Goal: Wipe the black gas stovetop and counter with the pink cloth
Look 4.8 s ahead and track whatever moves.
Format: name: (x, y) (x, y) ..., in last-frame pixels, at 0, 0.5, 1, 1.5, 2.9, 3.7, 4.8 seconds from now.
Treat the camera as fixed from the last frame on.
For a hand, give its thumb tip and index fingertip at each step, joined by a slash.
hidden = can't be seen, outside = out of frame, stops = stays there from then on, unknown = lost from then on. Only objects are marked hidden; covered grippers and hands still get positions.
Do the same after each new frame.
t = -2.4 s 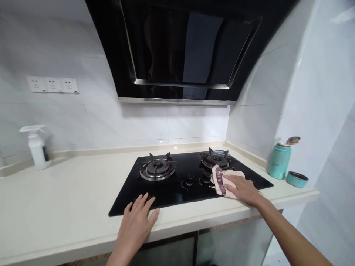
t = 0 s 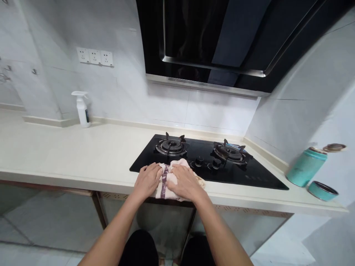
pink cloth with purple pattern: (176, 181) (235, 190) (278, 189) (215, 193) hidden (179, 167) (188, 174)
left hand: (160, 171)/(164, 171) (165, 173)/(165, 169) (166, 174)/(165, 170) (167, 174)/(166, 170) (167, 174)/(166, 170) (166, 174)/(166, 170) (192, 178)/(190, 169)
right hand: (168, 183)/(170, 175) (236, 189)/(235, 182) (282, 187)/(288, 190) (212, 197)/(217, 189) unknown

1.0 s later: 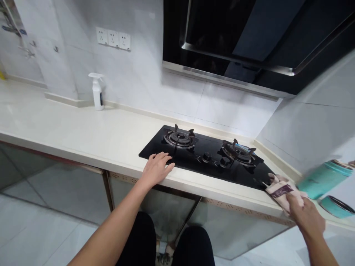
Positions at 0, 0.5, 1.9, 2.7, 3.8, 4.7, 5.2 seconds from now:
pink cloth with purple pattern: (286, 194) (222, 188) hidden (189, 158) (193, 168) (185, 159) (161, 155)
left hand: (173, 163)/(172, 159) (173, 163)/(172, 159) (173, 163)/(172, 159) (172, 164)/(172, 159) (198, 171)/(197, 162) (185, 162)/(184, 153) (155, 157)/(156, 148)
right hand: (290, 193)/(295, 197) (215, 191)/(222, 185) unknown

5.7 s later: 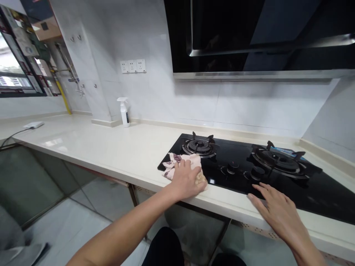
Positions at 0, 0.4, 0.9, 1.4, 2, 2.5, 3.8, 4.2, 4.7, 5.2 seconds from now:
pink cloth with purple pattern: (185, 168) (199, 175) (169, 163) (183, 170) (213, 181) (174, 169) (210, 193) (174, 181) (188, 188) (219, 199)
left hand: (206, 183)/(200, 171) (211, 189)/(209, 176) (167, 166)/(165, 160) (193, 170)/(187, 172) (230, 197)/(223, 181) (177, 175)/(176, 170) (223, 215)/(218, 199) (176, 191)/(178, 182) (203, 205)/(198, 194) (220, 228)/(224, 204)

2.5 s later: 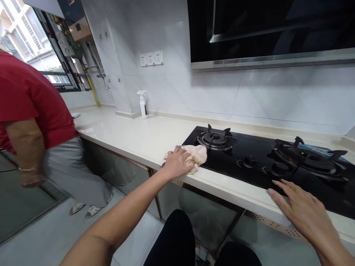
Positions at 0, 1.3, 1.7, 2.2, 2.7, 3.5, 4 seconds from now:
pink cloth with purple pattern: (189, 157) (224, 182) (188, 167) (201, 174) (233, 188) (170, 169) (227, 177)
left hand: (192, 163)/(191, 158) (236, 202)/(232, 187) (190, 176)/(192, 169) (216, 191)/(211, 181) (232, 214)/(238, 193) (181, 183)/(180, 170) (239, 186)/(233, 173)
right hand: (272, 193)/(273, 182) (273, 193)/(274, 182) (271, 192)/(272, 182) (272, 191)/(271, 181) (275, 194)/(272, 183) (280, 203)/(266, 191) (280, 199)/(269, 190)

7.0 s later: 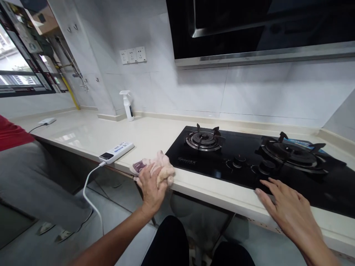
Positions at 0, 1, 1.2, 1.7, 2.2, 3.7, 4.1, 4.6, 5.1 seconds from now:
pink cloth with purple pattern: (155, 170) (226, 201) (222, 199) (223, 200) outside (273, 160) (237, 142) (242, 149) (242, 154)
left hand: (161, 179)/(161, 168) (207, 190)/(204, 175) (192, 171)/(195, 165) (190, 161)/(190, 163) (193, 166)/(192, 165) (193, 167)/(193, 164) (193, 169)/(195, 164) (192, 166)/(192, 164) (190, 166)/(192, 165)
right hand: (260, 192)/(261, 182) (216, 211)/(216, 190) (200, 206)/(202, 180) (217, 213)/(220, 194) outside (258, 150)/(265, 154) (228, 138)/(232, 136) (232, 144)/(237, 140) (249, 164)/(242, 146)

